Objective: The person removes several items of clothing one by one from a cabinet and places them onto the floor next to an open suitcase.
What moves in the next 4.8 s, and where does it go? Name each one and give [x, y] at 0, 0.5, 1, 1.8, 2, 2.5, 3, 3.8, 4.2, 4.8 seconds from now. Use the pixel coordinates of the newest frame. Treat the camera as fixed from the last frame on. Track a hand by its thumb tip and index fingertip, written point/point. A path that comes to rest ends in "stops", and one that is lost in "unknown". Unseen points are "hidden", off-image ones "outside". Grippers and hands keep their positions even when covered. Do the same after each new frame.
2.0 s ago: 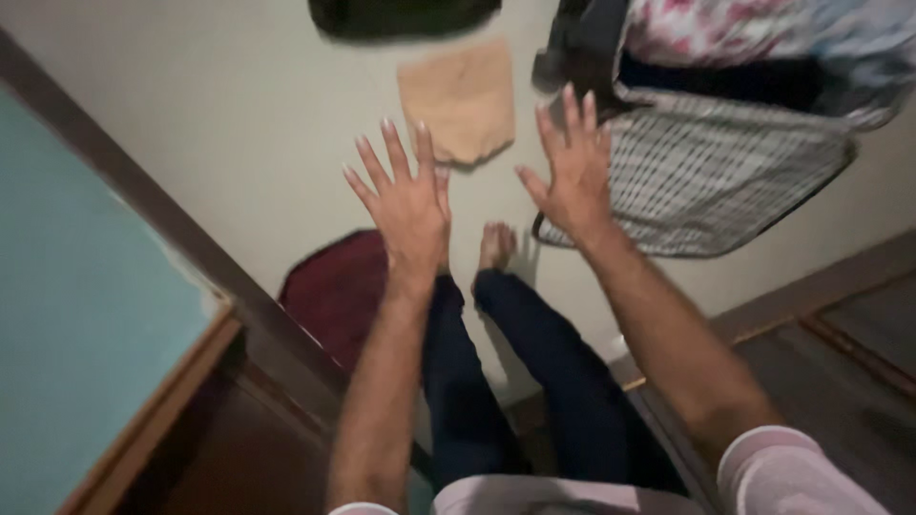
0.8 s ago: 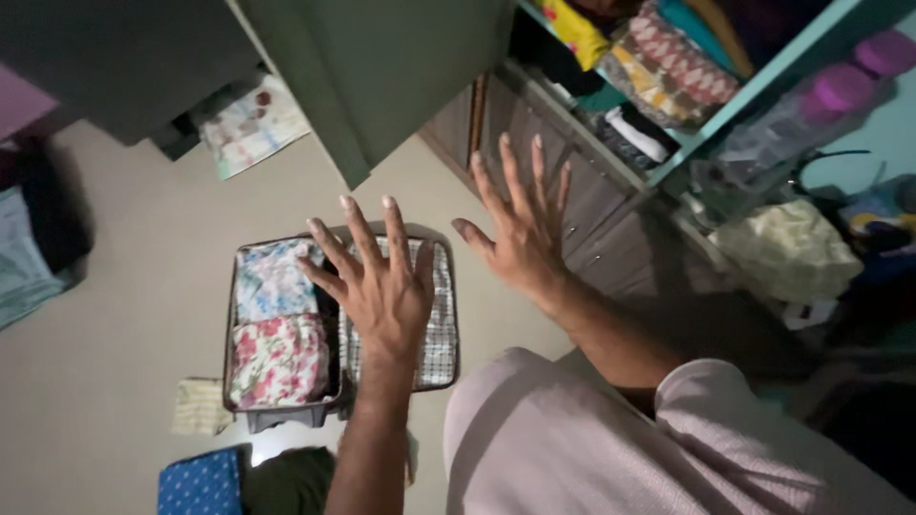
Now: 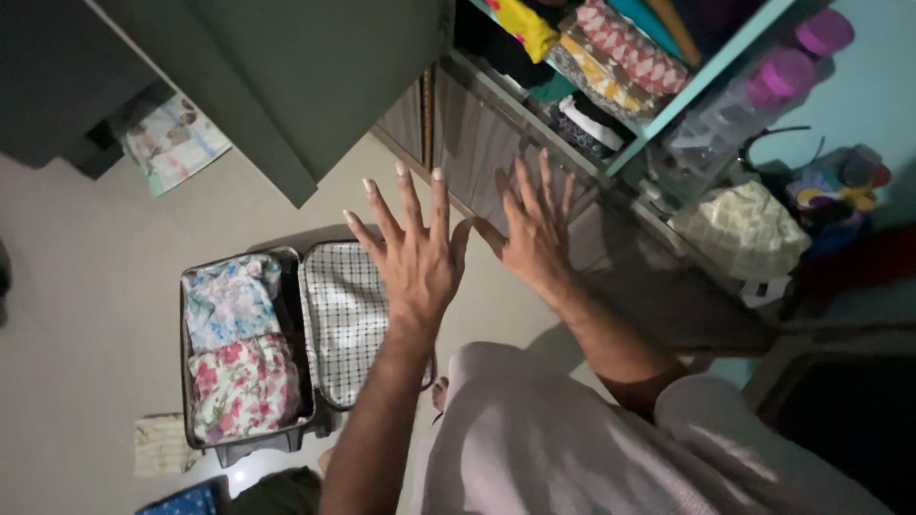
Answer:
dark navy folded garment: [494, 43] [494, 43] [494, 43] [486, 59] [486, 75] [461, 115] [334, 200] [186, 461] outside outside
left hand: [467, 225]/[438, 175] [455, 179]/[428, 128] [448, 105]/[421, 63] [446, 88]/[418, 49] [446, 91]/[416, 54] [416, 110]/[400, 109] [338, 220]/[367, 200] outside outside outside
right hand: [474, 223]/[500, 166] [530, 135]/[525, 125] [542, 83]/[546, 80] [544, 78]/[536, 72] [542, 97]/[533, 88] [493, 156]/[489, 158] [370, 272]/[331, 234] [202, 397]/[159, 386] outside outside

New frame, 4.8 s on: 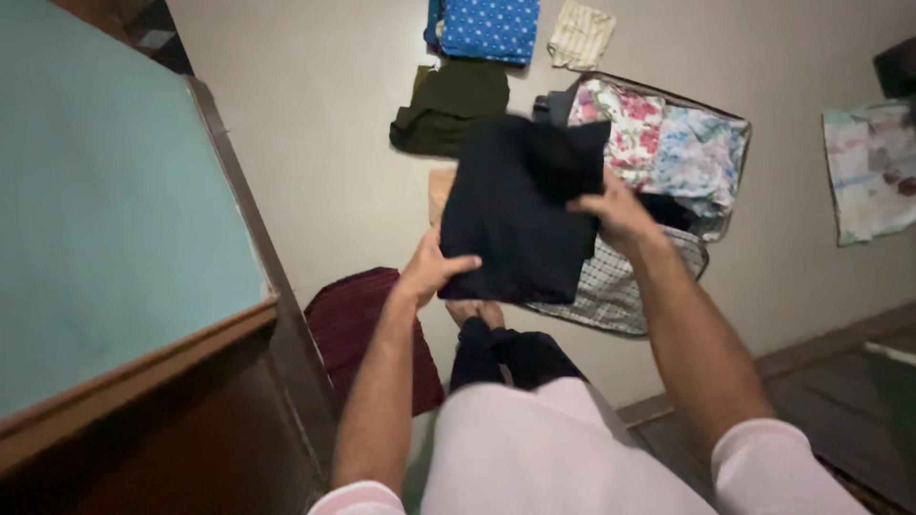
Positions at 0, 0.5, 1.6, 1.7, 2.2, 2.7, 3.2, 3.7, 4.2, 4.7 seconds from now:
dark navy folded garment: [522, 212] [488, 224] [479, 204] stops
left hand: [479, 263]/[467, 218] [435, 234]/[438, 200] [485, 242]/[482, 206] [505, 244]/[503, 203] [698, 252]/[733, 197] outside outside outside outside outside
right hand: [573, 207]/[573, 160] [514, 246]/[520, 222] [542, 242]/[541, 222] [556, 240]/[558, 218] [746, 301]/[800, 266] outside outside outside outside outside

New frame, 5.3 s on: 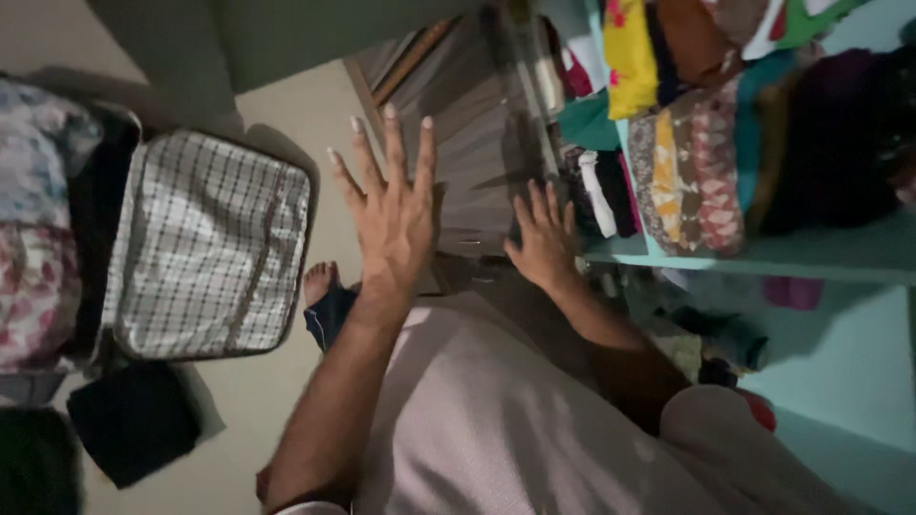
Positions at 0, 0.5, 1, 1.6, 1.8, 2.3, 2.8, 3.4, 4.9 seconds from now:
white folded garment: [580, 50] [580, 50] [580, 50] outside outside [588, 34] [499, 168] [327, 249] [182, 466]
left hand: [434, 183]/[423, 120] [413, 185]/[393, 131] [407, 202]/[386, 146] [412, 214]/[413, 161] [423, 209]/[417, 160] [449, 197]/[441, 150] [461, 165]/[477, 168] [254, 300]/[206, 248] outside
right hand: [504, 242]/[516, 195] [480, 213]/[498, 152] [488, 203]/[503, 150] [551, 47]/[591, 22] [576, 40]/[603, 27] [600, 67]/[616, 64] [547, 176]/[544, 155] [419, 214]/[403, 203] [137, 489]/[99, 497]

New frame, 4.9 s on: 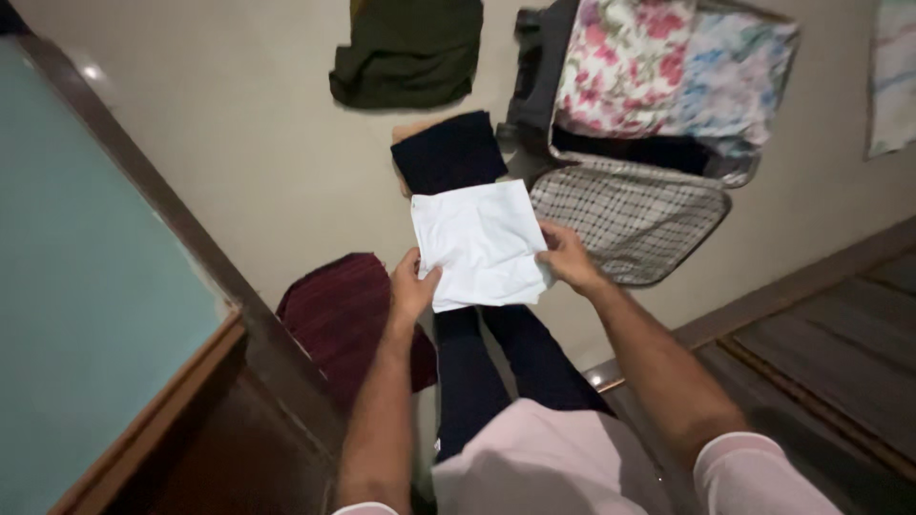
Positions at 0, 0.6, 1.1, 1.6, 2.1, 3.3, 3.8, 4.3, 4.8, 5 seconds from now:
white folded garment: [479, 245] [437, 162] stops
left hand: [439, 266]/[432, 250] [429, 221]/[392, 195] [474, 196]/[458, 154] outside outside outside outside outside outside outside
right hand: [540, 260]/[525, 222] [532, 202]/[533, 174] [538, 201]/[560, 146] outside outside outside outside outside outside outside

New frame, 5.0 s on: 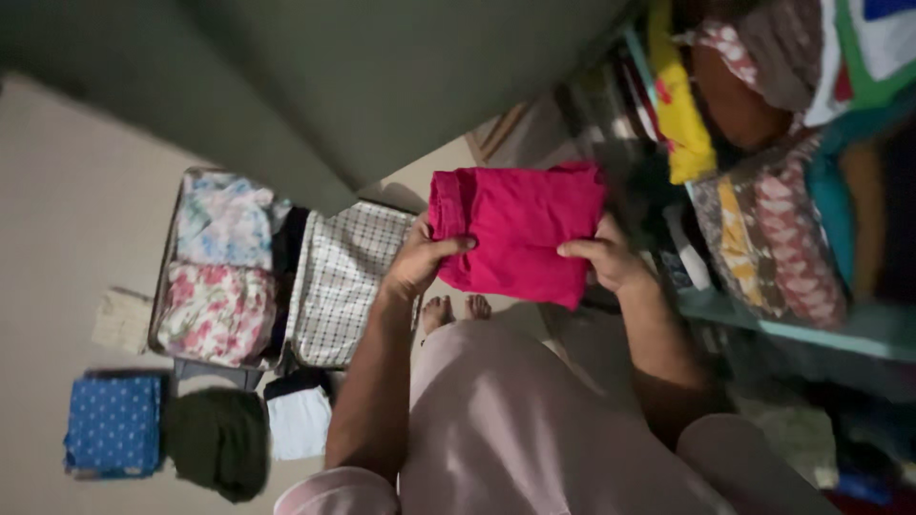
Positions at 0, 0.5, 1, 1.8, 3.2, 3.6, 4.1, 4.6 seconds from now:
magenta folded garment: [515, 233] [411, 280] [347, 396] [301, 417] stops
left hand: [470, 246]/[469, 219] [374, 348]/[357, 330] [321, 501]/[298, 490] [293, 494]/outside [373, 377]/[339, 340] [509, 330]/[500, 286] [502, 296]/[489, 252] [477, 319]/[462, 279]
right hand: [563, 251]/[551, 201] [438, 297]/[402, 250] [331, 402]/[307, 385] [291, 423]/[257, 414] [428, 361]/[451, 313] [548, 316]/[581, 279] [569, 305]/[591, 272] [579, 289]/[597, 265]

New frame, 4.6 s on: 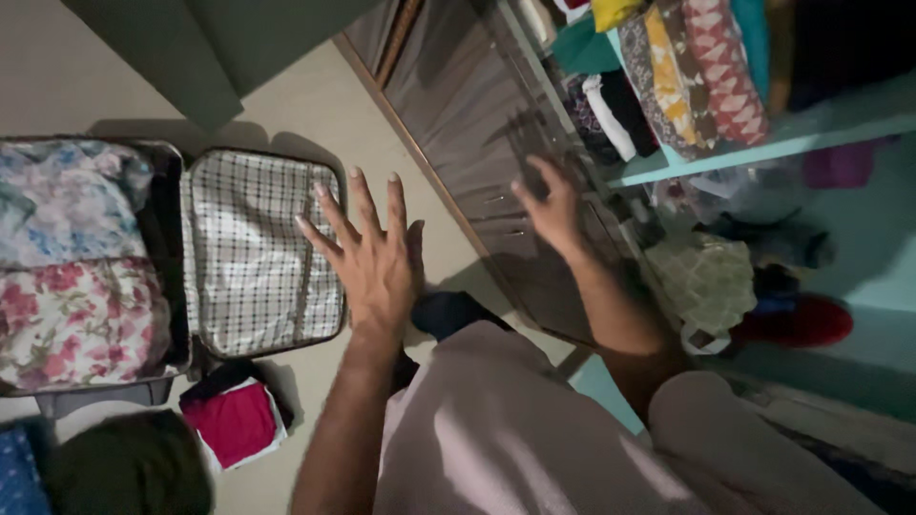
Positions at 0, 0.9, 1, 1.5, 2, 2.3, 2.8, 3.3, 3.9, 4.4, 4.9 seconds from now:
teal green folded garment: [584, 47] [579, 50] [586, 52] [575, 91] [423, 236] [312, 288] [295, 451] outside outside [257, 501] [257, 501]
left hand: [418, 225]/[392, 177] [426, 222]/[402, 187] [426, 223]/[403, 187] [458, 201]/[439, 185] [355, 274]/[363, 252] [310, 340]/[288, 328] [305, 502]/[290, 512] outside outside outside outside
right hand: [516, 185]/[529, 158] [600, 45]/[587, 41] [607, 47]/[594, 41] [598, 128]/[585, 116] [465, 233]/[448, 219] [338, 276]/[306, 248] [274, 456]/[240, 462] outside outside outside outside

